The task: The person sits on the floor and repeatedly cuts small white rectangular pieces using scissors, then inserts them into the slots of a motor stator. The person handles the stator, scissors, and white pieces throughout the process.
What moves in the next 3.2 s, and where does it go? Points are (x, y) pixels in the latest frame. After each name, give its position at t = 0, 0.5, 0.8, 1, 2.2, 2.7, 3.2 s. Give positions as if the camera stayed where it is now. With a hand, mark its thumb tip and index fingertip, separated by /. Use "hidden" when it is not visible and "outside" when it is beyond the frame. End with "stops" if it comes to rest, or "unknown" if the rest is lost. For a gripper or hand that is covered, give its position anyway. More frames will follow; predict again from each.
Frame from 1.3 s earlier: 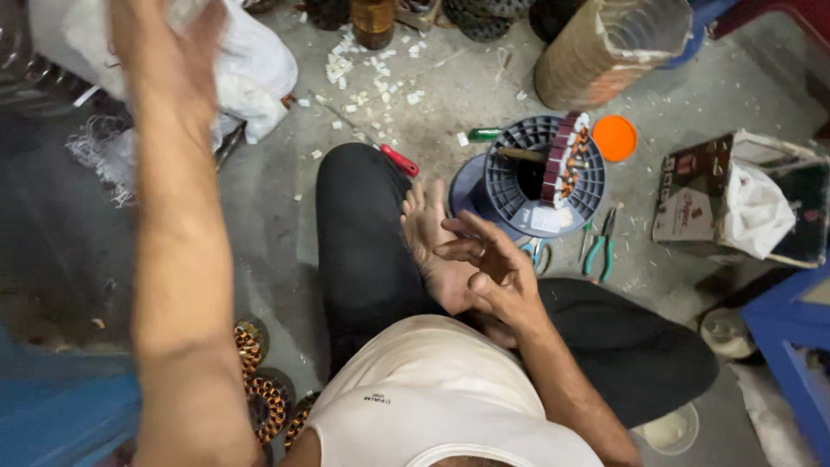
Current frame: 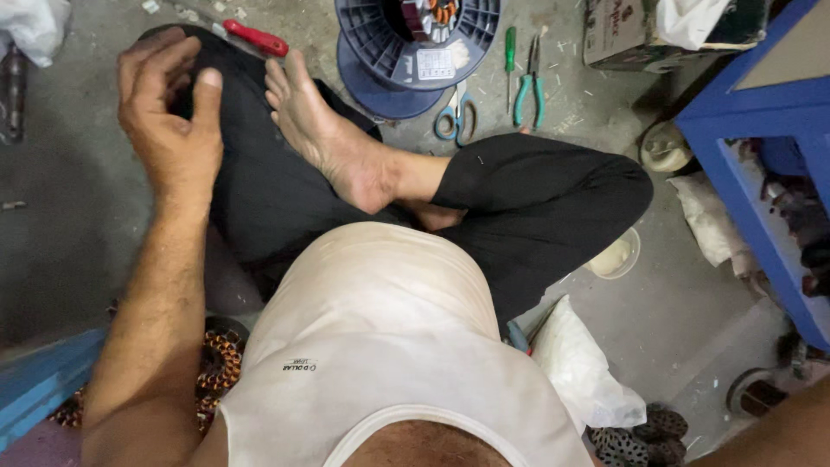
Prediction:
blue plastic spool: (412, 49) (412, 49) (408, 41) (407, 22) outside outside hidden
maroon stator with copper windings: (431, 17) (431, 17) (423, 5) outside hidden hidden hidden
left hand: (206, 77)/(193, 52) (284, 86)/(276, 58) (331, 53)/(328, 36) (334, 46)/(343, 31) outside (78, 52)/(61, 45) (188, 178)/(133, 176)

